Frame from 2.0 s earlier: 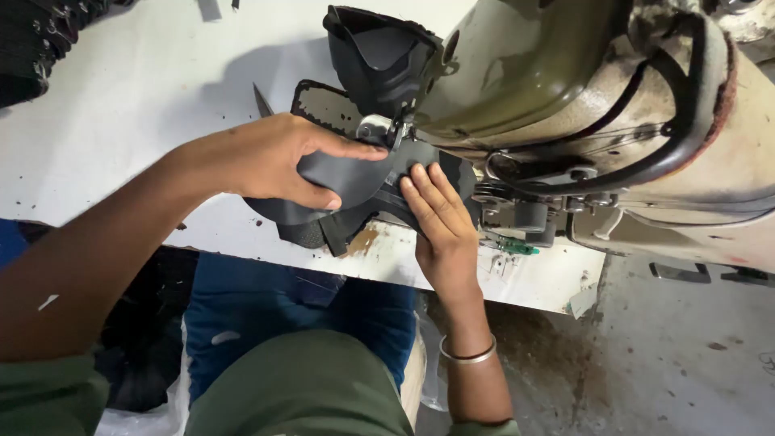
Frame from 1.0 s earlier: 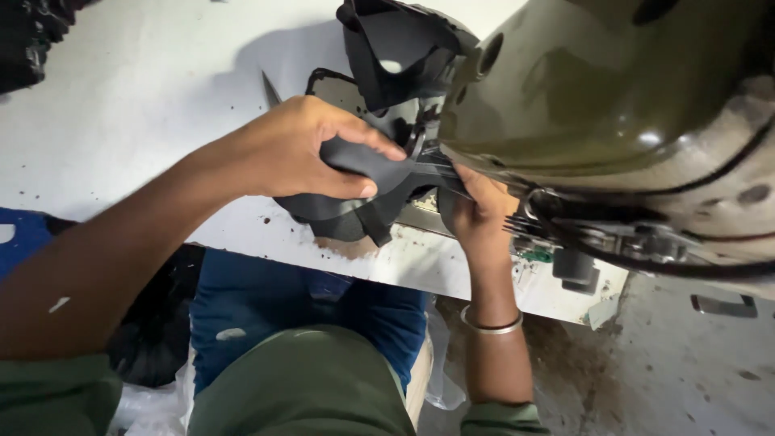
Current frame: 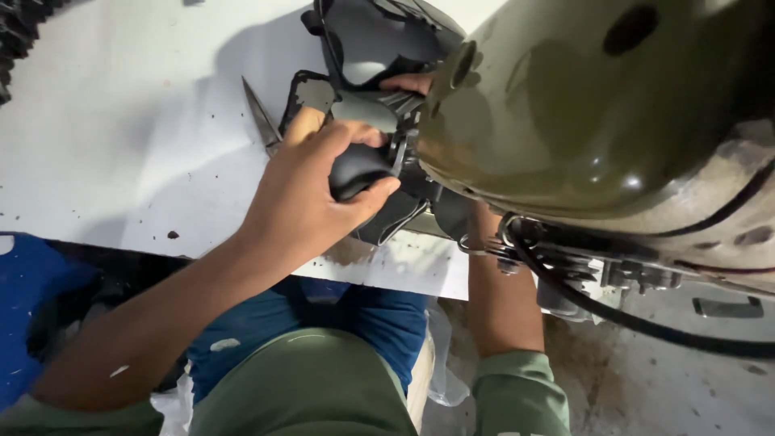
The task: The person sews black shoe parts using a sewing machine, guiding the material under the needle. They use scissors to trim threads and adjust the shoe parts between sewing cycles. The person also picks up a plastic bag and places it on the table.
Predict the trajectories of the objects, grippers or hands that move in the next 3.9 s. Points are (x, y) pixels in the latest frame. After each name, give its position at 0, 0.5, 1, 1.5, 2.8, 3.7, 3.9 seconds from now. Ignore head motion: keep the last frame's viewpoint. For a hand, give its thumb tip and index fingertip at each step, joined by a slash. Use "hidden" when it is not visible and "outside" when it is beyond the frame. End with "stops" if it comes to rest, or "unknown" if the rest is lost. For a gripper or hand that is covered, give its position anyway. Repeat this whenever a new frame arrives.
metal scissors with black handles: (269, 133) (269, 133) (269, 133) (269, 133) (273, 197) (298, 221) (315, 228)
black shoe upper: (381, 39) (381, 39) (381, 39) (381, 39) (381, 39) (55, 248) (14, 316)
black shoe upper: (375, 163) (385, 148) (392, 158) (396, 146) (352, 152) stops
left hand: (389, 188)/(369, 137) (405, 187)/(394, 114) (401, 167)/(417, 100) (405, 144)/(397, 73) (262, 70)/outside (175, 216)/(164, 220) (133, 261)/(131, 258)
right hand: (415, 126)/(409, 81) (438, 132)/(453, 106) (406, 225)/(427, 240) (441, 196)/(462, 211) (324, 250)/(344, 232) (339, 241)/(337, 245) (340, 246)/(354, 242)

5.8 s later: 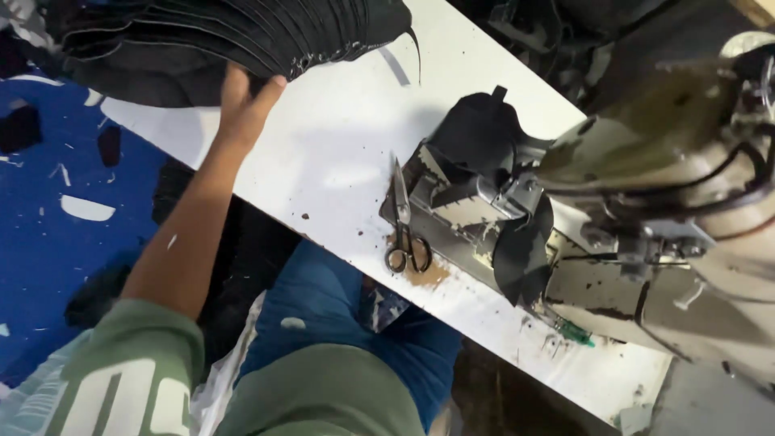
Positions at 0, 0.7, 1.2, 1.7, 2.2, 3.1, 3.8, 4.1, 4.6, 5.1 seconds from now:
black shoe upper: (176, 79) (348, 241) (354, 248) (370, 256) (366, 250) (344, 226) (356, 238) (364, 244) (379, 226) (379, 231)
dark grey curved heel patch: hidden hidden hidden hidden hidden (518, 254) (466, 320) (401, 347) (369, 322) (386, 328)
left hand: (275, 72)/(253, 41) (354, 317)/(362, 295) (364, 317)/(368, 290) (392, 333)/(403, 283) (385, 321)/(392, 289) (360, 308)/(353, 282) (377, 304)/(374, 279) (383, 310)/(377, 294) (376, 327)/(373, 301) (377, 317)/(387, 295)
right hand: (511, 417)/(507, 417) (384, 338)/(396, 309) (454, 327)/(447, 329) (404, 326)/(416, 311) (417, 320)/(422, 313) (491, 262)/(530, 260) (479, 339)/(482, 332) (437, 350)/(439, 330) (406, 328)/(447, 338) (413, 319)/(451, 328)

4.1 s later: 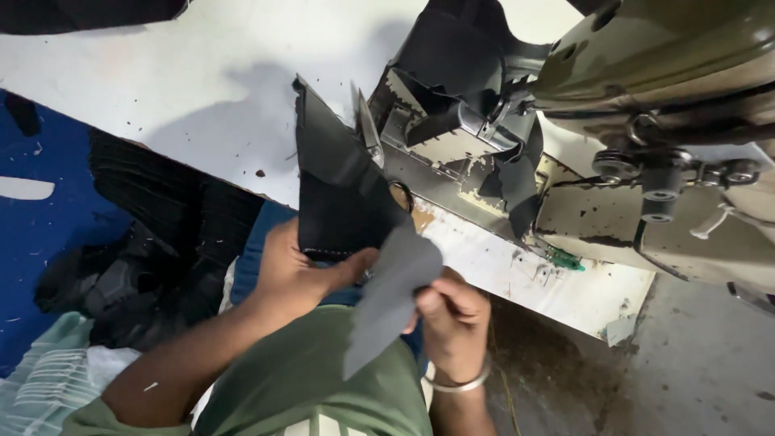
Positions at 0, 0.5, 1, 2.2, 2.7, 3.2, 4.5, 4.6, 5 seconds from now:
black shoe upper: (339, 188) (354, 166) (355, 172) (345, 185) (350, 186) (355, 199) (487, 188) (488, 181) (487, 166)
dark grey curved heel patch: (390, 294) (353, 273) (371, 278) (361, 249) (365, 238) (345, 240) (462, 171) (472, 161) (477, 146)
left hand: (366, 259)/(359, 242) (361, 277)/(356, 249) (361, 267)/(370, 243) (367, 272)/(355, 261) (363, 266)/(374, 246) (356, 273)/(354, 223) (459, 196)/(496, 150) (470, 185)/(513, 142) (480, 168)/(521, 141)
right hand: (429, 295)/(430, 274) (393, 277)/(439, 283) (400, 267)/(443, 272) (377, 277)/(388, 210) (373, 276)/(396, 218) (406, 242)/(425, 223) (547, 217)/(538, 182) (539, 212)/(535, 179) (538, 192)/(535, 160)

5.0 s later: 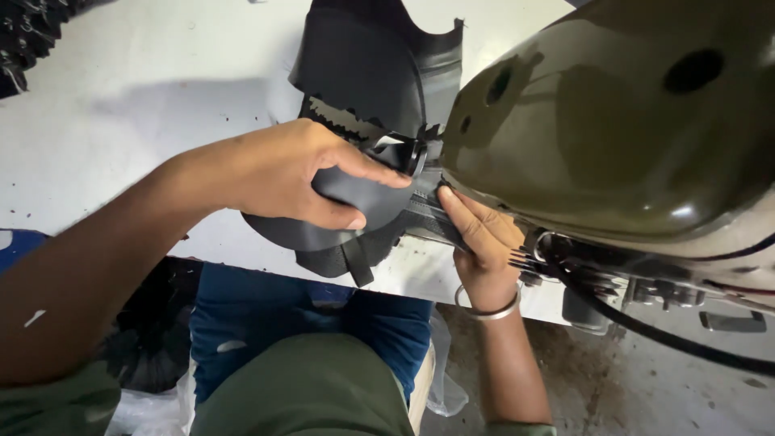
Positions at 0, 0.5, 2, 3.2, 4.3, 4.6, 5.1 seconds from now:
metal scissors with black handles: (165, 233) (165, 233) (165, 233) (165, 233) (290, 272) (279, 249) (294, 242)
black shoe upper: (369, 61) (369, 61) (369, 61) (369, 61) (219, 125) (233, 143) (186, 202)
black shoe upper: (381, 212) (363, 194) (360, 167) (341, 99) (185, 203) stops
dark grey curved heel patch: (351, 200) (331, 171) (336, 156) (335, 99) (176, 220) stops
left hand: (357, 226)/(407, 184) (376, 205)/(394, 181) (379, 185)/(404, 124) (379, 121)/(346, 61) (236, 187)/(214, 168) (245, 204)/(229, 188) (179, 253)/(150, 223)
right hand: (464, 225)/(443, 195) (474, 179)/(484, 154) (376, 249)/(420, 230) (462, 168)/(484, 140) (332, 309)/(338, 302) (326, 290)/(336, 282) (344, 282)/(348, 282)

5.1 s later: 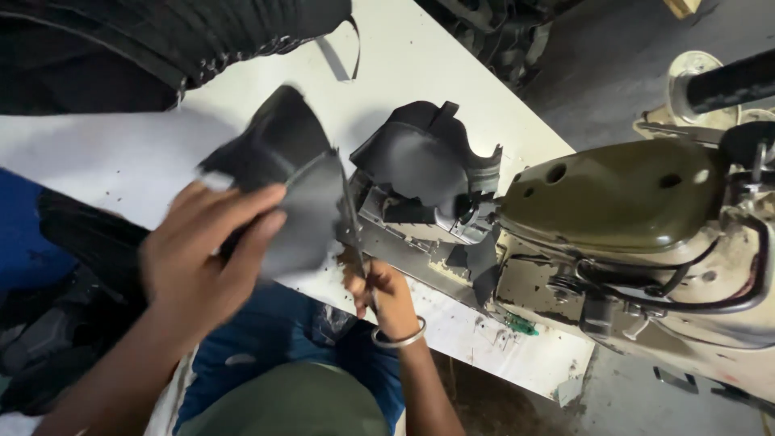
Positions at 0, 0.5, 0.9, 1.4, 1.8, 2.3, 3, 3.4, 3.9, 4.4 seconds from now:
metal scissors with black handles: (354, 230) (351, 235) (338, 227) (360, 190) stops
black shoe upper: hidden hidden (58, 99) (222, 198) (312, 230) (311, 226) (326, 233) (323, 229) (329, 229) (322, 199)
left hand: (280, 220)/(275, 189) (286, 143)/(272, 125) (171, 86)/(168, 74) (302, 252)/(307, 218) (342, 303)/(347, 281) (341, 289)/(349, 265) (350, 300)/(356, 274) (351, 299)/(359, 274) (357, 300)/(365, 276) (337, 282)/(337, 260)
right hand: (354, 284)/(356, 286) (340, 273)/(352, 276) (338, 277)/(355, 264) (347, 290)/(358, 277) (380, 287)/(384, 278) (359, 293)/(372, 282) (384, 290)/(388, 280) (386, 291)/(384, 283) (390, 290)/(384, 287) (481, 240)/(474, 220)

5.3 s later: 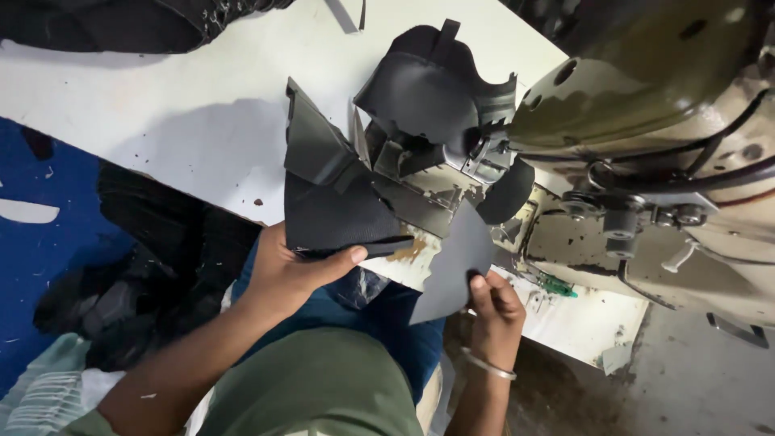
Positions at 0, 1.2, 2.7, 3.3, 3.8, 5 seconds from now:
black shoe upper: (329, 188) (354, 179) (348, 183) (349, 183) (391, 267) (461, 210)
dark grey curved heel patch: (458, 264) (375, 277) (357, 245) (362, 222) (356, 283) (445, 189)
left hand: (359, 254)/(354, 240) (361, 274)/(368, 257) (363, 262)/(362, 241) (366, 258)/(371, 232) (362, 315)/(368, 244) (452, 212)/(488, 164)
right hand: (477, 280)/(474, 269) (400, 269)/(439, 274) (377, 274)/(398, 216) (373, 271)/(400, 213) (423, 274)/(448, 265) (513, 216)/(507, 201)

